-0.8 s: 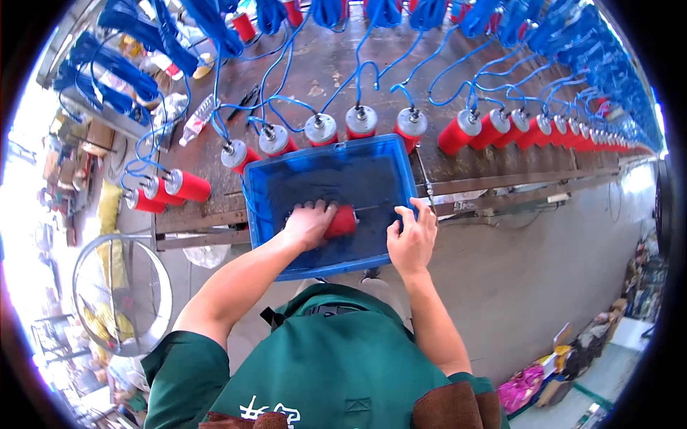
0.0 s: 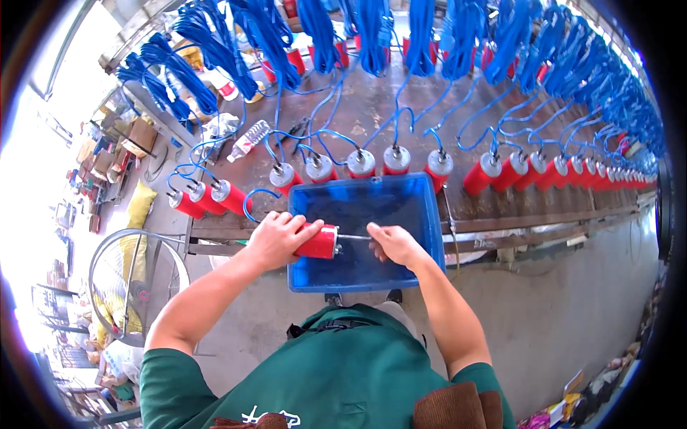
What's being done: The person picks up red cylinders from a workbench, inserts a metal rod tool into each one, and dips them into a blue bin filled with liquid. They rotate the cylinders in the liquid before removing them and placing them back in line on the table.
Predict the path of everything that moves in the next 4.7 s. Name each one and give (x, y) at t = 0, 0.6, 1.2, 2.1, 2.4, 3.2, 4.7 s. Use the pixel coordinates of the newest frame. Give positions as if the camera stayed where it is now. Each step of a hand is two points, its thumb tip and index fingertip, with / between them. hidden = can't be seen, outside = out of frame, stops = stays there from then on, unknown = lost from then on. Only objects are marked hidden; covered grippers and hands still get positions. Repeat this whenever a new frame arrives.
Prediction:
red cylinder with grey cap and blue cable: (308, 240) (300, 242) (292, 243) (292, 243) (289, 246) (297, 247) (297, 249)
metal rod tool: (360, 237) (351, 238) (330, 241) (322, 240) (324, 241) (328, 243) (333, 247)
right hand: (370, 225)/(376, 245) (355, 248)/(369, 240) (345, 247)/(336, 234) (323, 246)/(328, 237) (320, 249)/(328, 246) (328, 247)/(339, 248) (311, 251)/(326, 249)

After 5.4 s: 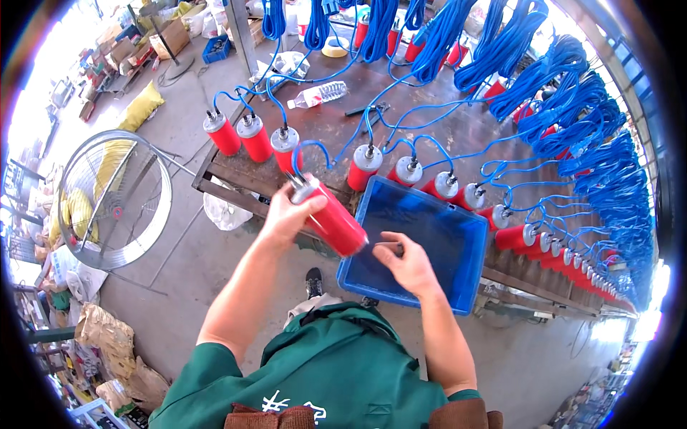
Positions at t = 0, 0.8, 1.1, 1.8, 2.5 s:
red cylinder with grey cap and blue cable: (331, 219) (282, 197) (281, 197) (274, 197) (275, 197)
metal rod tool: (393, 248) (437, 270) (437, 264) (435, 264) (475, 277)
left hand: (325, 199)/(314, 180) (278, 211)/(291, 182) (274, 213)/(291, 186) (277, 214)/(270, 163) (332, 232)/(323, 215)
right hand: (376, 250)/(384, 235) (427, 261)/(422, 258) (425, 254)/(421, 253) (424, 254)/(420, 251) (475, 278)/(476, 282)

